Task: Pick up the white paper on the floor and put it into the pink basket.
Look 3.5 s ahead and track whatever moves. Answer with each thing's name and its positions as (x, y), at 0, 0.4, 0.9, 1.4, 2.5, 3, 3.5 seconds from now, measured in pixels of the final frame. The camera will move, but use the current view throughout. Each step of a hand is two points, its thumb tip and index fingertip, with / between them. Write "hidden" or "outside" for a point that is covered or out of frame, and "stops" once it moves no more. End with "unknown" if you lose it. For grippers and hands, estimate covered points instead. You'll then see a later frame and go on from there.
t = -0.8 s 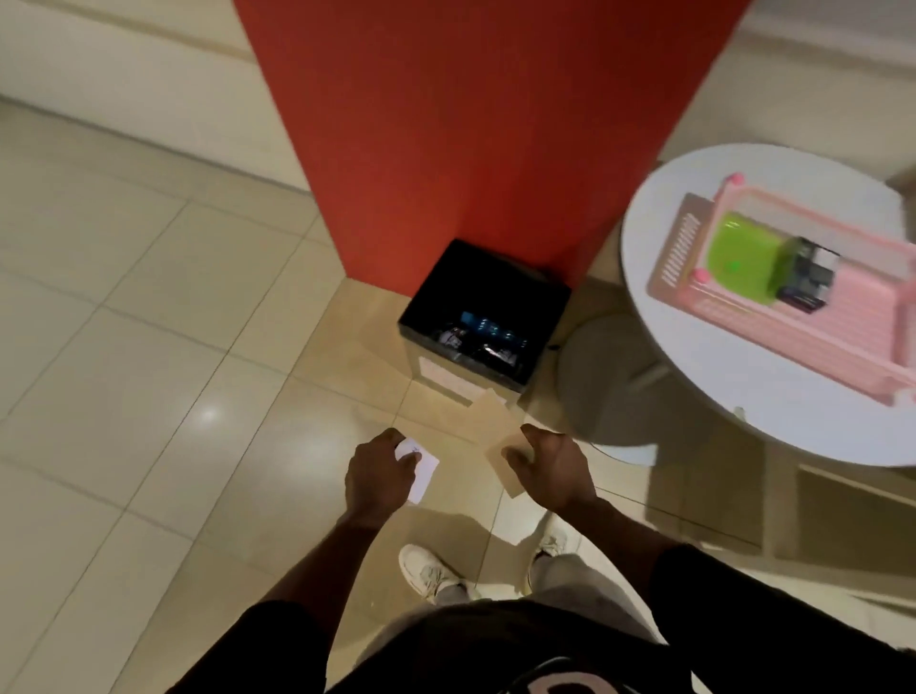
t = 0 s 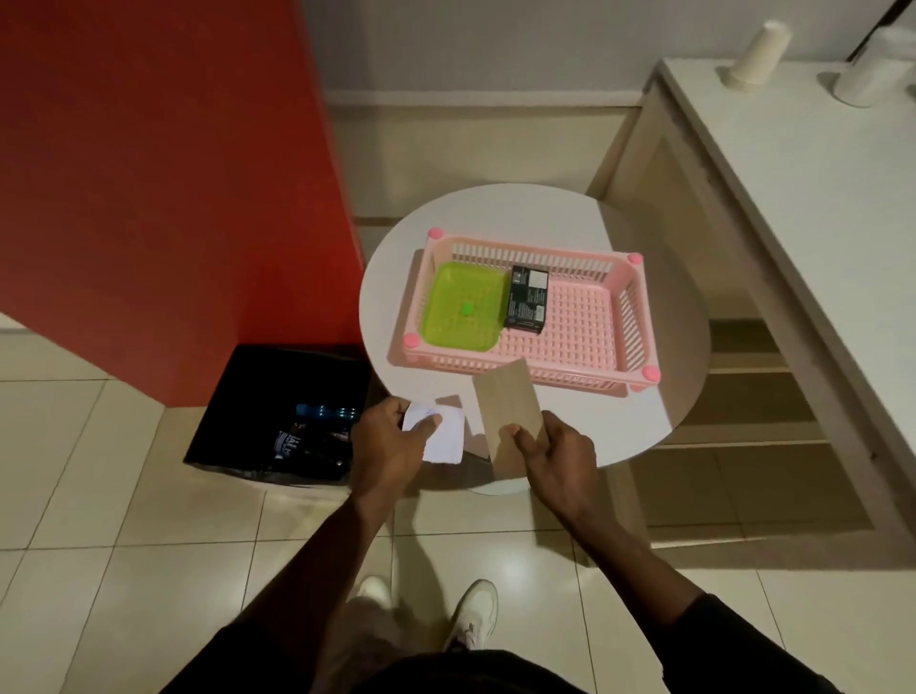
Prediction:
small white paper: (437, 432) (508, 334) (532, 332) (533, 345) (530, 333) stops
brown cardboard piece: (510, 415) (575, 347) (612, 307) (600, 293) (582, 302) stops
left hand: (437, 421)/(425, 421) (512, 323)/(494, 320) (540, 330)/(526, 323) (534, 340)/(520, 331) (574, 347)/(537, 356) (571, 355)/(538, 357) (572, 352)/(541, 349)
right hand: (518, 424)/(526, 429) (582, 353)/(590, 352) (618, 308)/(626, 315) (606, 292)/(610, 304) (584, 308)/(605, 299) (568, 325)/(581, 314) (579, 328)/(591, 309)

